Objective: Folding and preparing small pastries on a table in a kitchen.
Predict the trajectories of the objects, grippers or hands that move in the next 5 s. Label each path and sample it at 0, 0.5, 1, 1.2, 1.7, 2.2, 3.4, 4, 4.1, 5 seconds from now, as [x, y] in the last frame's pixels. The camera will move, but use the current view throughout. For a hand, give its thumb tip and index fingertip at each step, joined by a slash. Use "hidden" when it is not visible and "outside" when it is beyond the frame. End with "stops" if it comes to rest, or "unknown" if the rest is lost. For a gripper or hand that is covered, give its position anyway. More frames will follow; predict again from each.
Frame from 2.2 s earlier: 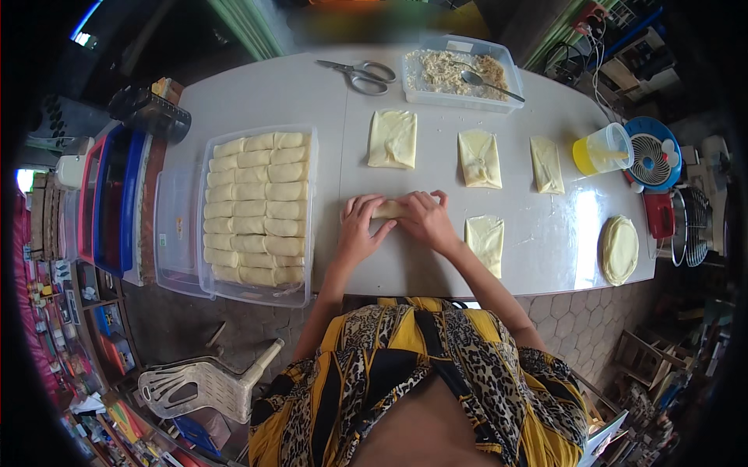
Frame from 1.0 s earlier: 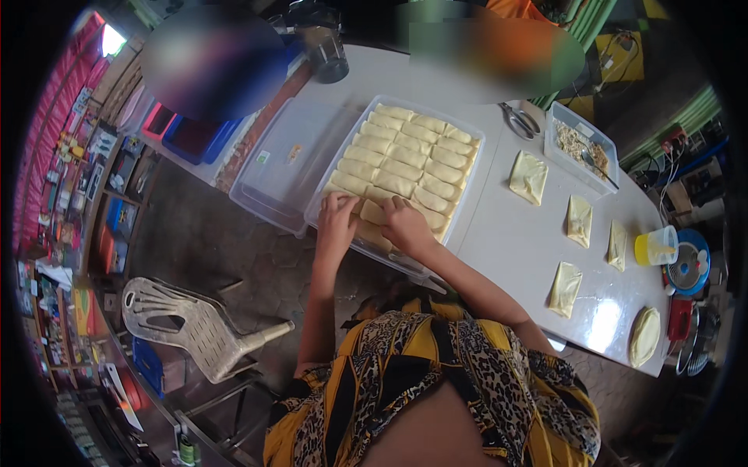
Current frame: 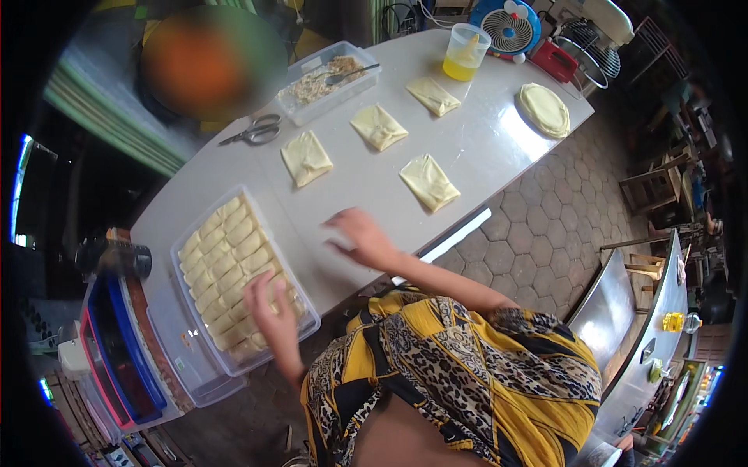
pale filled pastry roll: [429, 183] [422, 186] [421, 186] [423, 183] [413, 179] [411, 169] [380, 196] [285, 304] stops
left hand: [284, 285]/[273, 273] [432, 220]/[427, 204] [419, 193]/[411, 190] [426, 202]/[416, 192] [403, 182]/[397, 179] [411, 179]/[401, 173] [373, 199]/[363, 194] [279, 304]/[271, 299] [264, 317]/[256, 312] [286, 311]/[271, 297]
right hand: [332, 246]/[331, 227] [447, 204]/[438, 196] [427, 185]/[421, 174] [436, 191]/[430, 179] [426, 178]/[417, 165] [423, 167]/[416, 158] [387, 207]/[374, 192] [304, 312]/[283, 292] [300, 306]/[280, 288] [304, 293]/[290, 283]

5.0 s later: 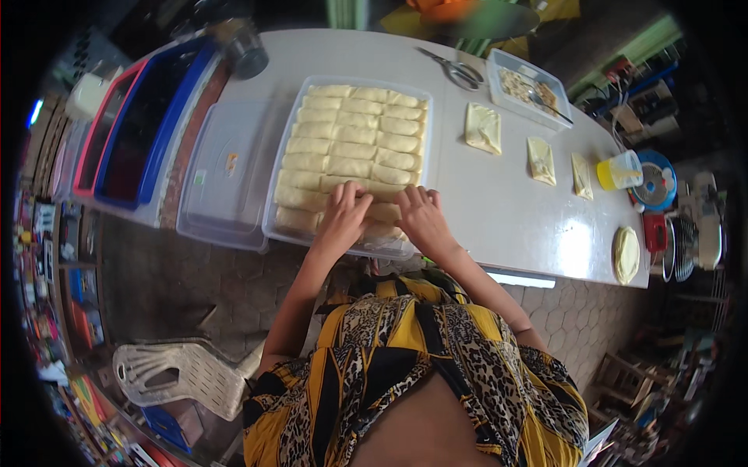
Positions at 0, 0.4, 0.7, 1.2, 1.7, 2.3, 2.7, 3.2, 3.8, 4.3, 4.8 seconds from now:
pale filled pastry roll: [582, 176] [582, 176] [582, 176] [500, 134] [489, 134] [493, 132] [498, 130] [501, 122] [505, 113] [503, 123] [239, 156]
left hand: [367, 221]/[369, 199] [362, 222]/[360, 199] [436, 187]/[437, 174] [505, 163]/[513, 141] [496, 121]/[493, 112] [499, 119]/[496, 111] [503, 126]/[503, 107] [495, 107]/[491, 101] [500, 119]/[507, 95] [498, 117]/[490, 98] [227, 151]/[233, 124]
right hand: [399, 221]/[399, 203] [431, 208]/[448, 190] [538, 204]/[551, 197] [521, 163]/[522, 149] [517, 129]/[523, 122] [526, 127]/[533, 115] [523, 136]/[528, 119] [524, 121]/[531, 111] [524, 117]/[528, 101] [507, 139]/[507, 129] [235, 176]/[248, 151]

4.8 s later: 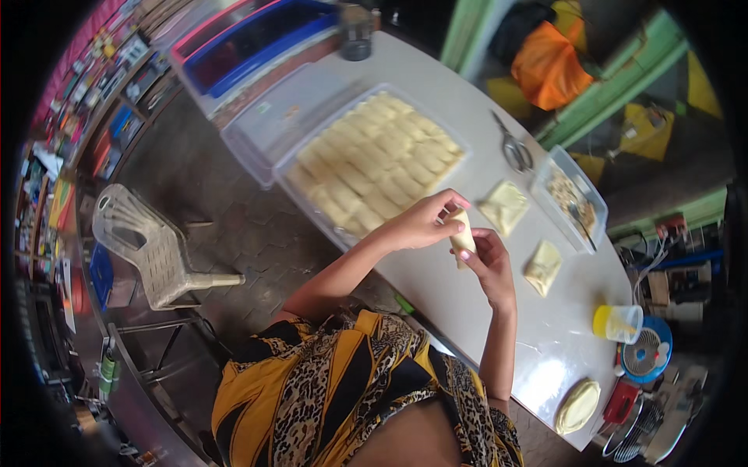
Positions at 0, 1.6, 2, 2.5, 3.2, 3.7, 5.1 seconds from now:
pale filled pastry roll: [462, 237] [351, 180] [400, 182] hidden hidden hidden hidden
pale filled pastry roll: [542, 267] [542, 267] [542, 267] [551, 271] [551, 272] [555, 268] [539, 251]
left hand: [459, 229]/[466, 210] [322, 198]/[329, 178] [489, 252]/[500, 236] [535, 285]/[544, 276] [536, 282]/[548, 270] [547, 267]/[546, 260] [540, 237]/[530, 230]
right hand: [457, 251]/[462, 234] [362, 223]/[361, 200] [554, 298]/[567, 289] [543, 296]/[549, 286] [548, 284]/[555, 277] [557, 279]/[562, 271] [547, 249]/[534, 250]

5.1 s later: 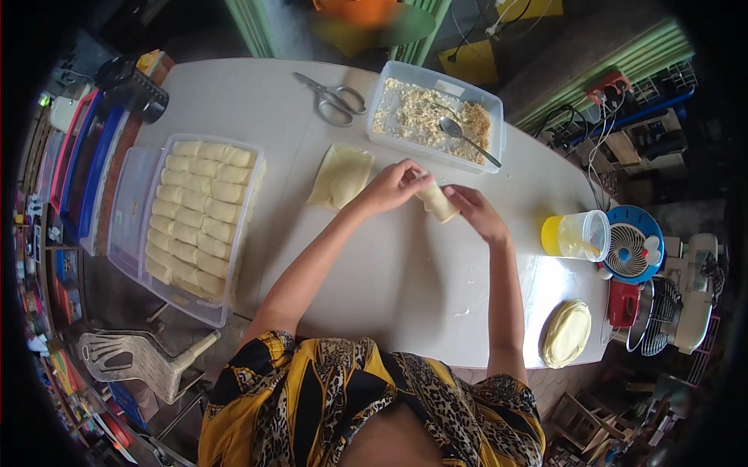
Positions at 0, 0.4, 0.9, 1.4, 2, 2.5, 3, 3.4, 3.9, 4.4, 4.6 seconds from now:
pale filled pastry roll: [436, 200] [356, 242] [220, 276] [206, 273] [211, 269] [205, 270] [218, 273] [218, 273] [218, 273] [218, 273] hidden
pale filled pastry roll: [340, 176] [340, 176] [340, 176] [340, 176] [340, 176] [340, 176] [340, 176] [396, 164] [398, 159] [398, 152] [395, 149]
left hand: [430, 184]/[420, 176] [361, 235]/[347, 221] [224, 275]/[215, 263] [207, 279]/[200, 266] [213, 270]/[210, 257] [208, 273]/[205, 259] [300, 239]/[299, 227] [371, 186]/[376, 175] [379, 164]/[376, 156] [385, 150]/[378, 141] [387, 135]/[379, 130]
right hand: [444, 192]/[435, 194] [342, 269]/[352, 244] [227, 294]/[231, 263] [231, 280]/[222, 261] [236, 282]/[228, 266] [226, 283]/[222, 272] [363, 210]/[370, 195] [395, 196]/[398, 183] [399, 177]/[405, 164] [404, 162]/[409, 148] [398, 161]/[402, 146]

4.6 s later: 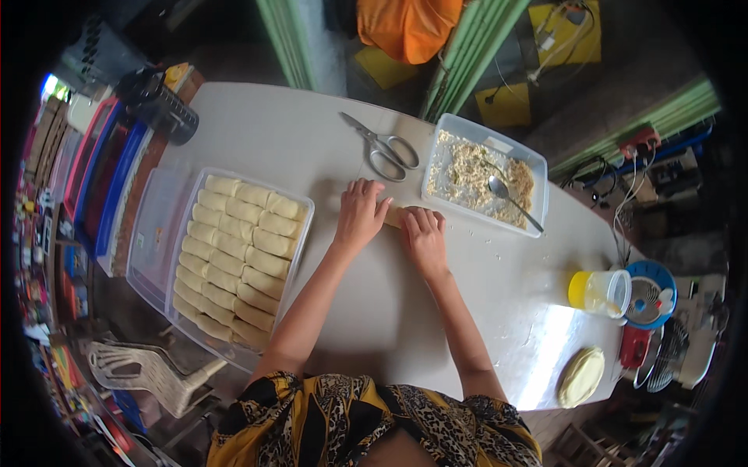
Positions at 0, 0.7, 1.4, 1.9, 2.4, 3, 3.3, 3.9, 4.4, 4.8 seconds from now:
pale filled pastry roll: [394, 216] [405, 197] [252, 316] [257, 336] [257, 338] [237, 337] [226, 339] hidden hidden hidden
clear plastic lid with stickers: [153, 237] [153, 237] [153, 237] [153, 237] [153, 237] [153, 237] [174, 233] [218, 227] [264, 253] [254, 245]
left hand: [388, 198]/[380, 191] [398, 186]/[393, 183] [241, 319]/[230, 294] [234, 332]/[238, 320] [248, 335]/[248, 321] [224, 325]/[217, 309] [147, 286]/[152, 286] [154, 264]/[165, 259] [200, 244]/[205, 227] [190, 248]/[192, 229]
right hand: [398, 227]/[403, 211] [406, 212]/[413, 193] [258, 338]/[266, 317] [278, 349]/[272, 331] [272, 352]/[265, 333] [258, 349]/[252, 326] [213, 311]/[218, 299] [218, 267]/[229, 249] [308, 301]/[320, 294] [300, 299]/[316, 292]

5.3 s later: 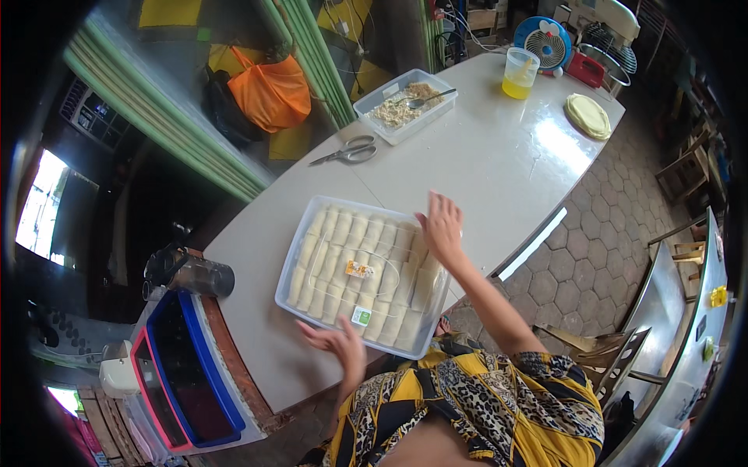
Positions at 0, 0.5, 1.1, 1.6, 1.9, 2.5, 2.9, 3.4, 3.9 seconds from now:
clear plastic lid with stickers: [363, 276] [368, 255] [397, 297] [396, 306] [395, 297] [418, 284] [564, 246] [635, 220] [658, 171]
clear plastic tub of rolled pastries: [363, 279] [370, 259] [396, 299] [394, 307] [394, 298] [429, 287] [584, 242] [643, 215] [663, 166]
left hand: [339, 314]/[299, 319] [296, 206]/[290, 202] [308, 247]/[314, 252] [326, 230]/[322, 244] [313, 244]/[314, 257] [340, 257]/[340, 261] [509, 189]/[492, 210] [615, 162]/[601, 171] [642, 128]/[633, 133]
right hand: [414, 219]/[423, 202] [436, 223]/[448, 212] [475, 239]/[472, 253] [462, 215]/[465, 229] [464, 224]/[470, 248] [507, 256]/[499, 270] [631, 251]/[618, 262] [667, 253]/[659, 265] [682, 203]/[676, 209]

